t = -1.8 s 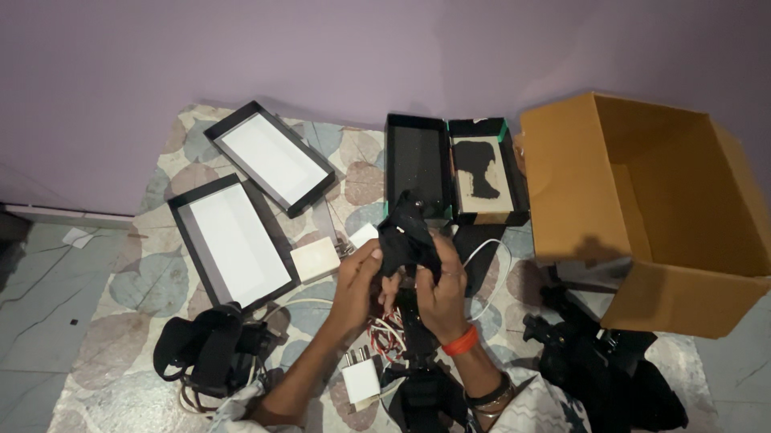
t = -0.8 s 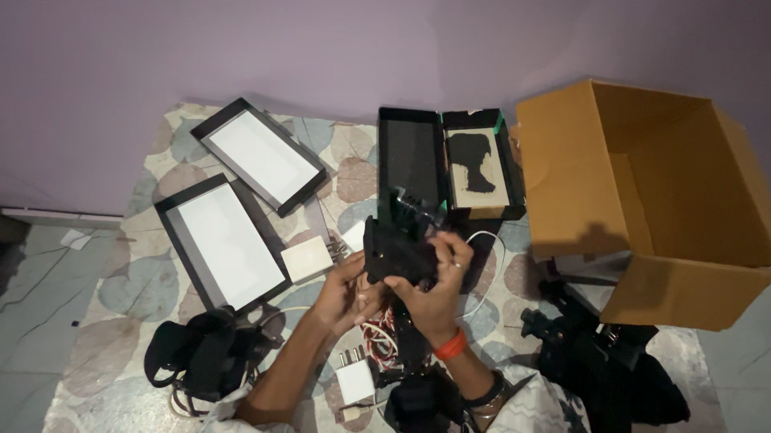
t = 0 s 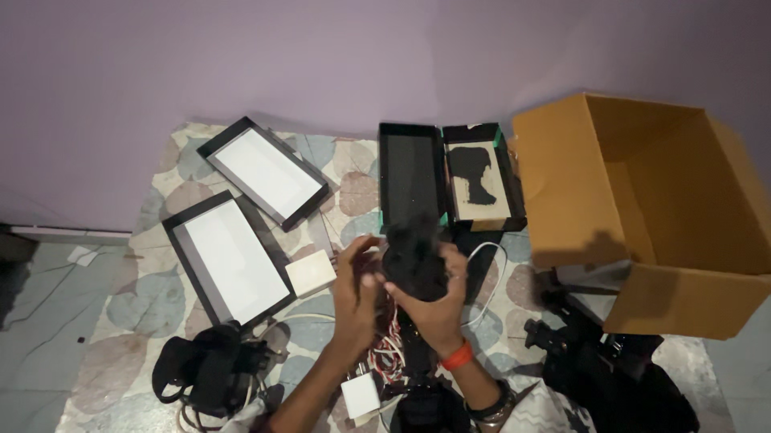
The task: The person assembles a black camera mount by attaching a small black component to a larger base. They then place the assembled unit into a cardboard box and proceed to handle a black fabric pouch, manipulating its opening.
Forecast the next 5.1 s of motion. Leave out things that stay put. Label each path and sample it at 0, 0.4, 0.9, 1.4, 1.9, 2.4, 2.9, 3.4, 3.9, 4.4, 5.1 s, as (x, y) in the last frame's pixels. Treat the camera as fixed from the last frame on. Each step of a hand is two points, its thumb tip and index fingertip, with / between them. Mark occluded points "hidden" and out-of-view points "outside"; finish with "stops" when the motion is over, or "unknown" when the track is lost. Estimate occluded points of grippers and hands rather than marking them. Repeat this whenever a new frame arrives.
black camera mount wrapped in its strap: (414, 257) (375, 264) (380, 262) (395, 257) (397, 256) (398, 257) (397, 261) (399, 268) (390, 267) stops
left hand: (370, 270)/(368, 234) (362, 256)/(351, 225) (356, 258)/(357, 230) (375, 269)/(368, 230) (364, 265)/(366, 225) (367, 267)/(367, 227) (368, 279)/(376, 234) (367, 303)/(384, 241) (377, 300)/(392, 243) (377, 295)/(385, 240) (371, 292)/(375, 232)
right hand: (391, 283)/(431, 243) (394, 283)/(394, 253) (398, 286)/(403, 275) (425, 263)/(423, 249) (431, 257)/(430, 247) (428, 254)/(432, 248) (424, 256)/(433, 250) (427, 263)/(446, 222) (418, 280)/(422, 240) (427, 267)/(440, 258) (421, 285)/(427, 278)

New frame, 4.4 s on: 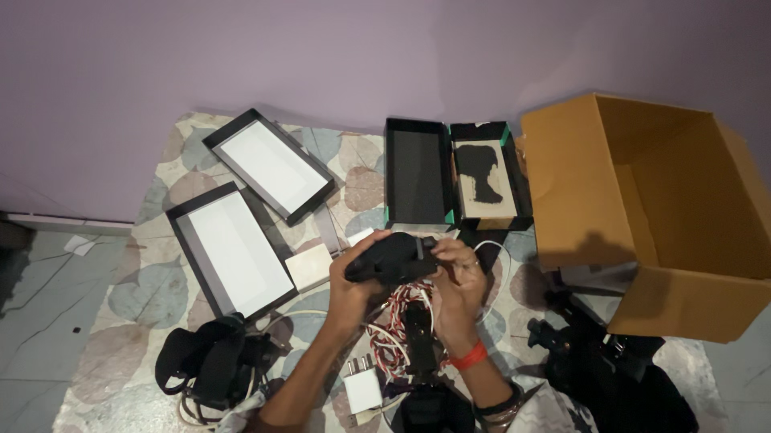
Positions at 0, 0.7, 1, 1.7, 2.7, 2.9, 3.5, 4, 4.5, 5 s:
black camera mount wrapped in its strap: (392, 259) (391, 263) (389, 259) (408, 260) (409, 264) (407, 263) (404, 258) (411, 261) (407, 255) (400, 246)
left hand: (380, 292)/(389, 238) (374, 289)/(379, 229) (376, 289)/(386, 236) (398, 293)/(401, 237) (426, 301)/(407, 239) (425, 295)/(404, 240) (414, 282)/(399, 240) (420, 286)/(402, 242) (402, 273)/(365, 223) (398, 273)/(351, 218)
right hand: (431, 265)/(445, 256) (425, 283)/(431, 276) (415, 273)/(433, 250) (435, 267)/(428, 236) (449, 255)/(432, 239) (443, 256)/(432, 237) (418, 281)/(425, 236) (423, 272)/(432, 241) (421, 269)/(436, 241) (425, 259)/(427, 230)

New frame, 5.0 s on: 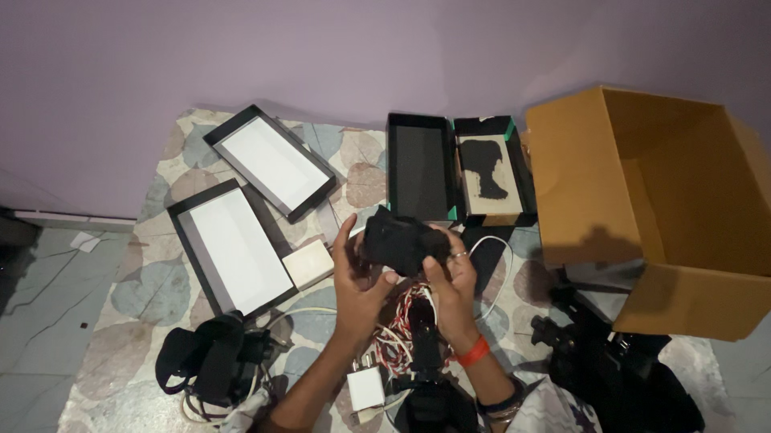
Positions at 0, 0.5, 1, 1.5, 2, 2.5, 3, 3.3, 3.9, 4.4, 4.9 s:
black camera mount wrapped in its strap: (402, 243) (399, 248) (386, 241) (390, 247) (385, 247) (390, 248) (388, 251) (422, 248) (390, 251) (394, 260) (405, 278)
left hand: (400, 270)/(353, 215) (406, 275)/(385, 229) (386, 260)/(381, 237) (395, 269)/(383, 234) (388, 267)/(379, 236) (395, 269)/(381, 234) (405, 271)/(382, 236) (396, 266)/(384, 231) (392, 263)/(384, 238) (391, 264)/(386, 254) (419, 288)/(395, 261)
right hand: (428, 256)/(430, 226) (425, 262)/(425, 232) (431, 258)/(433, 246) (439, 257)/(433, 256) (435, 258)/(433, 266) (442, 258)/(436, 267) (403, 282)/(420, 242) (442, 262)/(444, 227) (418, 261)/(417, 251) (440, 261)/(432, 252) (447, 262)/(436, 260)

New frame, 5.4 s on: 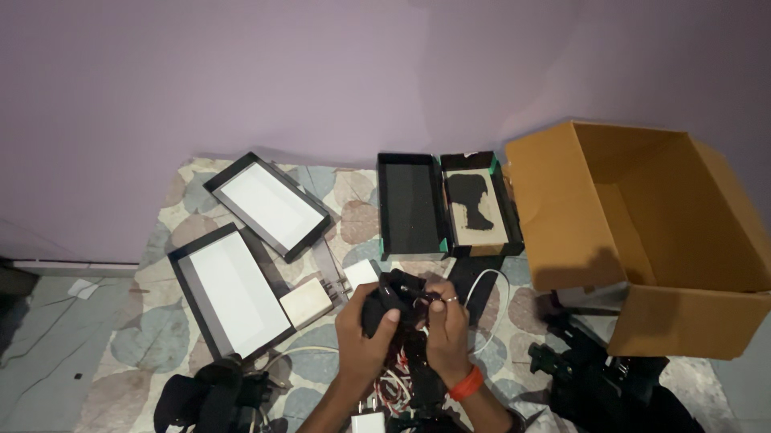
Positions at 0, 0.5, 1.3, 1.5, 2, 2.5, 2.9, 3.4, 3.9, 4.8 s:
black camera mount wrapped in its strap: (394, 301) (403, 312) (404, 312) (396, 303) (407, 318) (398, 309) (403, 312) (399, 310) (400, 301) (407, 315)
left hand: (399, 310)/(386, 289) (415, 327)/(390, 292) (415, 323)/(393, 292) (402, 313)/(384, 288) (421, 329)/(393, 296) (405, 316)/(386, 287) (415, 323)/(388, 292) (409, 320)/(388, 290) (401, 312)/(384, 285) (424, 334)/(398, 295)
right hand: (438, 297)/(425, 297) (454, 289)/(430, 297) (454, 287)/(434, 296) (443, 294)/(429, 298) (452, 290)/(432, 297) (442, 291)/(427, 295) (449, 280)/(431, 288) stops

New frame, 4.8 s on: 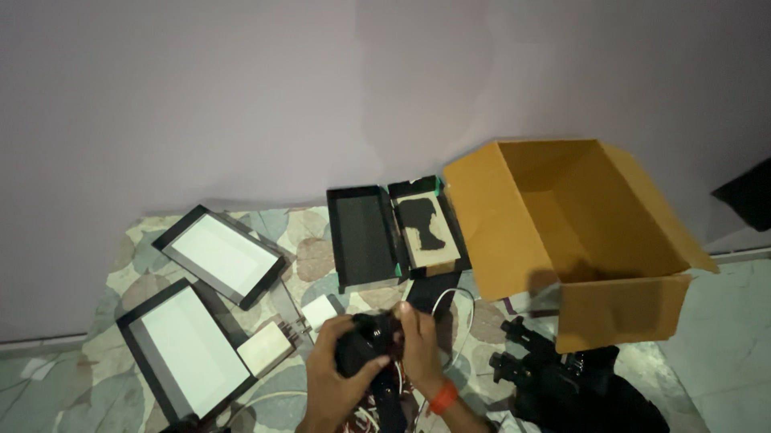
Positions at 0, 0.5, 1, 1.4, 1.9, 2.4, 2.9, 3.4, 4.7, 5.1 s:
right hand: (404, 305)/(392, 317) (416, 308)/(401, 309) (411, 311)/(396, 319) (409, 317)/(397, 325) (420, 311)/(403, 319) (421, 311)/(403, 317) (409, 314)/(396, 326) (404, 316)/(393, 329) (413, 316)/(396, 327) (421, 315)/(402, 329)

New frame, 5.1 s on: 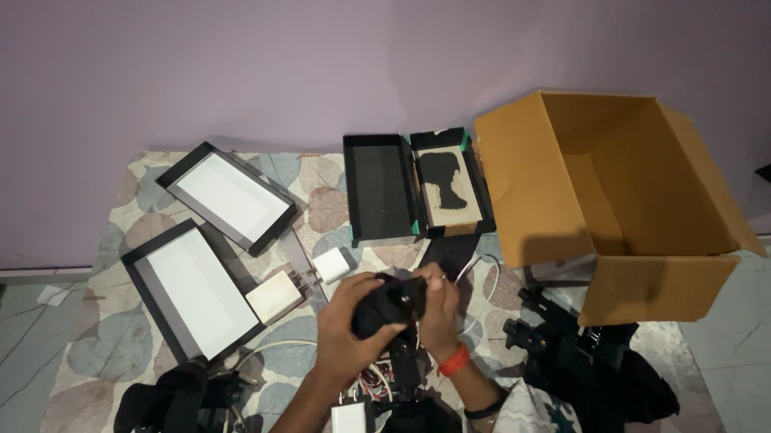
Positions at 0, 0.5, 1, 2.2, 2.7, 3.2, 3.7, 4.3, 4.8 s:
left hand: (399, 326)/(378, 283) (392, 328)/(386, 287) (387, 326)/(384, 288) (396, 324)/(377, 282) (400, 322)/(374, 280) (403, 328)/(380, 283) (383, 327)/(396, 293) (390, 331)/(390, 293) (396, 327)/(379, 282)

